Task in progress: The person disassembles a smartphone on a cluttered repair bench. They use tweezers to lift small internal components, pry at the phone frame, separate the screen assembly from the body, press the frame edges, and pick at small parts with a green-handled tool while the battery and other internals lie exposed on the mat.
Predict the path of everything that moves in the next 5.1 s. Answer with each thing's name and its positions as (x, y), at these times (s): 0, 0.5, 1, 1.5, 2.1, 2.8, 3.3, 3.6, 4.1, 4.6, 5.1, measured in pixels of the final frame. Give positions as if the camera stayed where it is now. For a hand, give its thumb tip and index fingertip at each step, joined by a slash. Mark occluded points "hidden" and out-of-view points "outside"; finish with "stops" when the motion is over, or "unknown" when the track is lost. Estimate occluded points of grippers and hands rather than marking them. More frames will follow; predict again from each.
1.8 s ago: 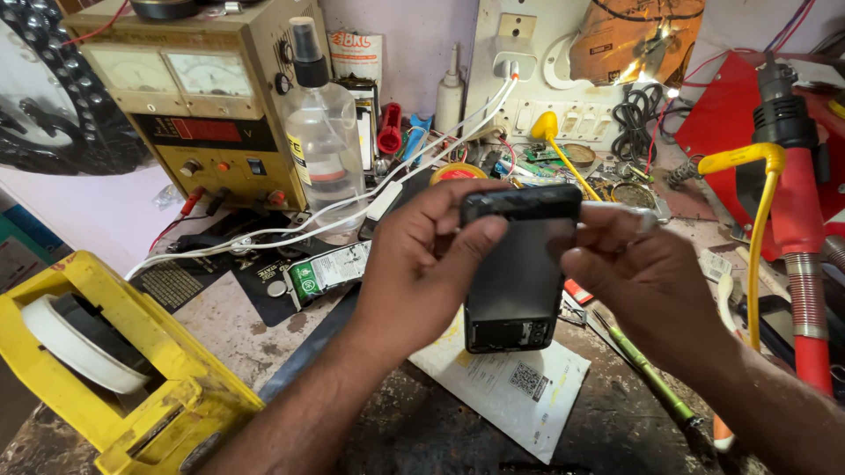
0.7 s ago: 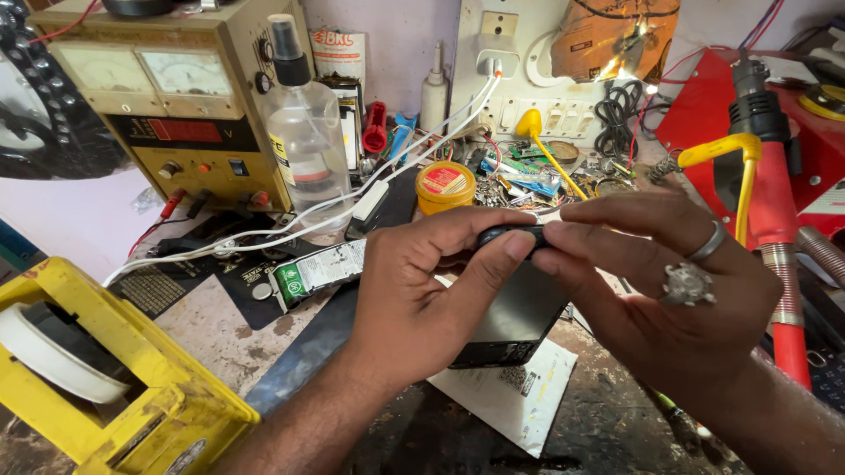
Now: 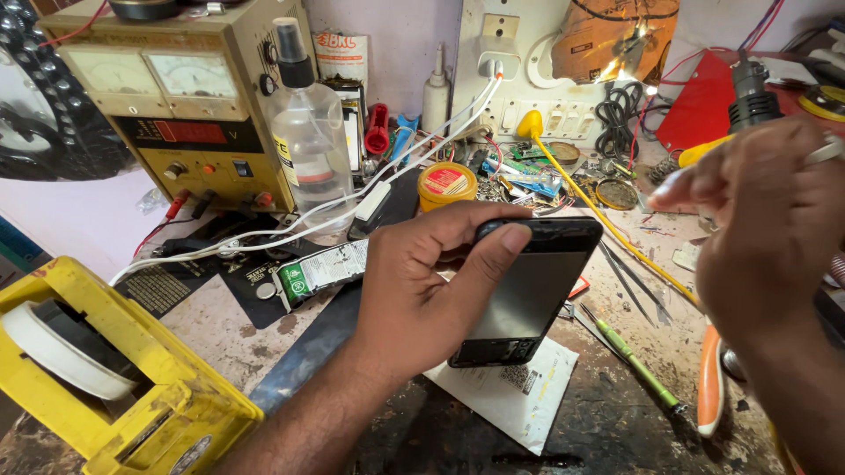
black smartphone: (524, 290) (524, 286) (525, 292) (530, 300) (522, 282) (518, 276) (520, 283) (533, 293) (552, 261) (555, 268) (556, 269)
left hand: (516, 239)/(524, 220) (517, 238)/(527, 215) (516, 242)/(530, 226) (532, 267)/(528, 258) (494, 228)/(512, 196) (485, 230)/(496, 184) (481, 202)/(501, 199) (514, 226)/(512, 222) (507, 276)/(547, 230) (502, 281)/(542, 242) (497, 288)/(544, 247)
right hand: (744, 135)/(709, 186) (591, 249)/(579, 221) (596, 246)/(584, 227) (595, 267)/(589, 244) (604, 225)/(581, 211) (570, 246)/(569, 217) (569, 260)/(563, 236) (576, 262)/(568, 223) (567, 326)/(581, 249) (560, 330)/(581, 274) (569, 321)/(592, 277)

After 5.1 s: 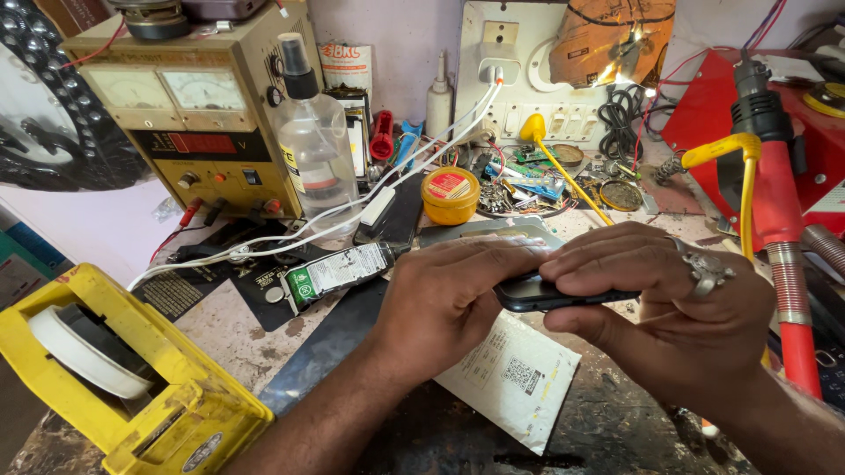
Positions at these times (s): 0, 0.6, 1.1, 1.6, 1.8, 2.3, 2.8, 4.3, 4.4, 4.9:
black smartphone: (544, 272) (537, 247) (522, 250) (523, 242) (530, 238) (535, 243) (540, 231) (520, 212) (514, 226) (535, 259)
left hand: (491, 290)/(534, 251) (520, 275)/(517, 232) (515, 278)/(508, 245) (513, 272)/(504, 228) (506, 272)/(503, 231) (526, 286)/(502, 248) (510, 284)/(501, 231) (488, 235)/(489, 184) (486, 248)/(495, 208) (468, 276)/(528, 245)
right hand: (555, 321)/(575, 279) (587, 254)/(599, 217) (545, 265)/(546, 240) (554, 255)/(557, 222) (551, 273)/(556, 235) (559, 263)/(578, 237) (579, 241)/(600, 219) (605, 214)/(592, 193) (554, 243)/(562, 239) (584, 284)/(590, 237)

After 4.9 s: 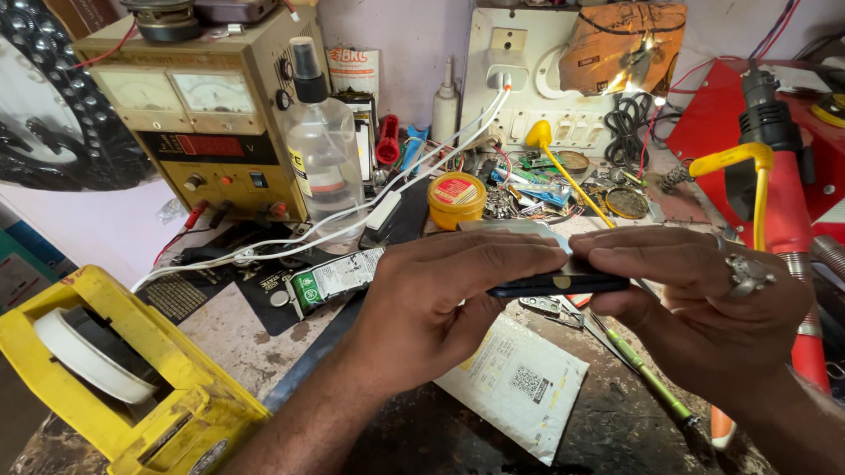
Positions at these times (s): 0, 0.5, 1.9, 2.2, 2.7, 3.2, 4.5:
black smartphone: (552, 270) (547, 265) (570, 283) (565, 274) (567, 265) (577, 289) (584, 254)
left hand: (484, 287)/(547, 258) (535, 289)/(548, 235) (560, 311)/(562, 271) (552, 300)/(556, 266) (531, 264)/(547, 231) (568, 341)/(574, 288) (534, 289)/(528, 266)
right hand: (601, 297)/(607, 250) (590, 287)/(593, 241) (605, 279)/(597, 258) (617, 262)/(588, 257) (596, 278)/(600, 238) (587, 316)/(612, 279) (642, 231)/(655, 208)

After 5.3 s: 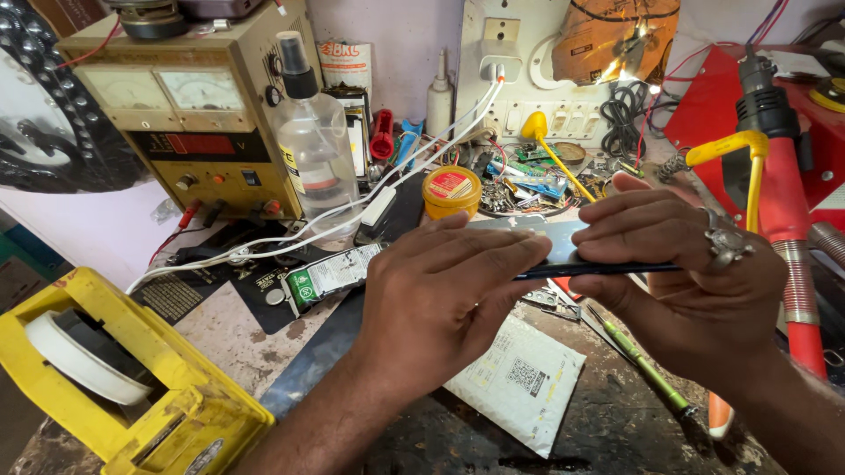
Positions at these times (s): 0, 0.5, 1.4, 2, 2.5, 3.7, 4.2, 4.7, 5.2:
black smartphone: (561, 256) (566, 252) (555, 256) (567, 243) (578, 253) (599, 234) (603, 227) (571, 214) (569, 259)
left hand: (528, 283)/(541, 243) (544, 281)/(534, 244) (538, 275)/(532, 252) (539, 279)/(533, 237) (552, 303)/(535, 281) (532, 321)/(521, 224) (522, 282)/(509, 254) (534, 253)/(538, 219) (488, 280)/(544, 235)
right hand: (575, 284)/(591, 255) (607, 280)/(616, 241) (583, 282)/(592, 237) (604, 262)/(623, 230) (621, 278)/(644, 243) (656, 250)/(688, 208) (664, 229)/(698, 199) (655, 199)/(652, 187) (603, 285)/(607, 239)

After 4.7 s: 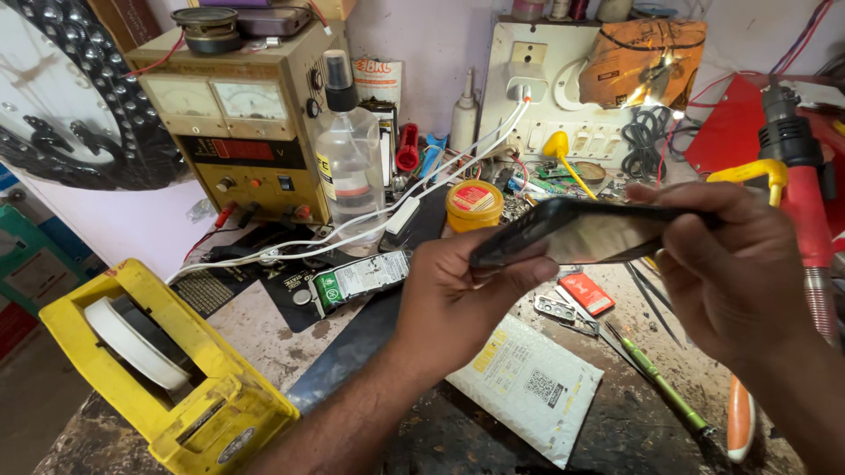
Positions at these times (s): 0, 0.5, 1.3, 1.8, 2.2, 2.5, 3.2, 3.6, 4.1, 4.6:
black smartphone: (591, 232) (590, 274) (588, 273) (583, 284) (580, 274) (586, 279) (590, 278) (520, 261) (499, 272) (518, 300)
dark metal tweezers: (650, 293) (650, 293) (650, 293) (650, 293) (650, 293) (650, 293) (650, 293) (650, 293) (650, 293) (625, 244)
left hand: (556, 267)/(560, 236) (512, 290)/(567, 251) (520, 289)/(568, 253) (515, 284)/(569, 257) (531, 283)/(564, 251) (559, 290)/(571, 260) (562, 292)/(563, 266) (503, 239)/(513, 195) (506, 253)/(500, 222) (567, 359)/(490, 276)
right hand: (672, 222)/(669, 211) (621, 300)/(626, 257) (617, 315)/(625, 258) (594, 330)/(615, 282) (598, 322)/(623, 261) (608, 294)/(626, 253) (636, 285)/(654, 239) (642, 223)/(642, 257) (659, 255)/(665, 250) (637, 273)/(639, 236)

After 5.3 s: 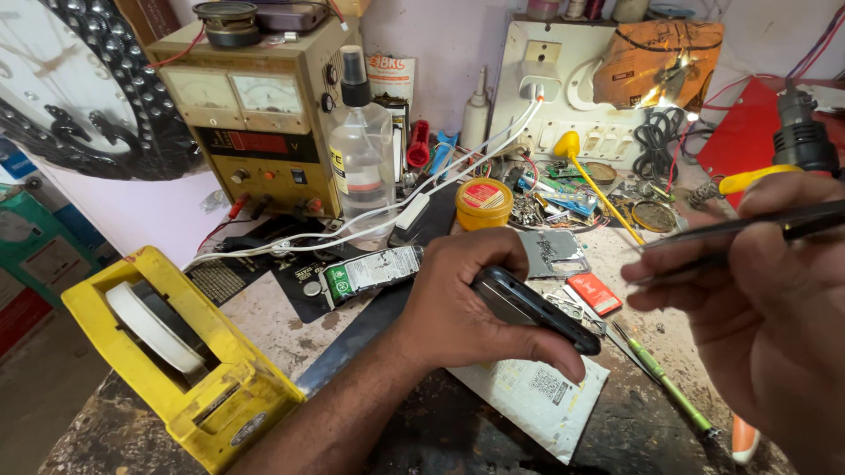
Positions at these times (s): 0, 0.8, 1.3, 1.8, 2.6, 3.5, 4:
black smartphone: (531, 311) (539, 321) (546, 321) (545, 318) (539, 310) (505, 284) (565, 288)
dark metal tweezers: (733, 240) (730, 329) (733, 340) (727, 344) (745, 373) hidden hidden
left hand: (564, 370)/(506, 292) (571, 372)/(501, 300) (582, 369)/(516, 305) (586, 374)/(520, 309) (582, 366)/(516, 299) (545, 262)/(524, 246) (544, 246)/(553, 239)
right hand: (769, 237)/(751, 212) (634, 339)/(705, 294) (633, 332)/(701, 312) (733, 338)/(638, 315) (653, 329)/(566, 290) (625, 260)/(629, 244) (606, 275)/(589, 257)

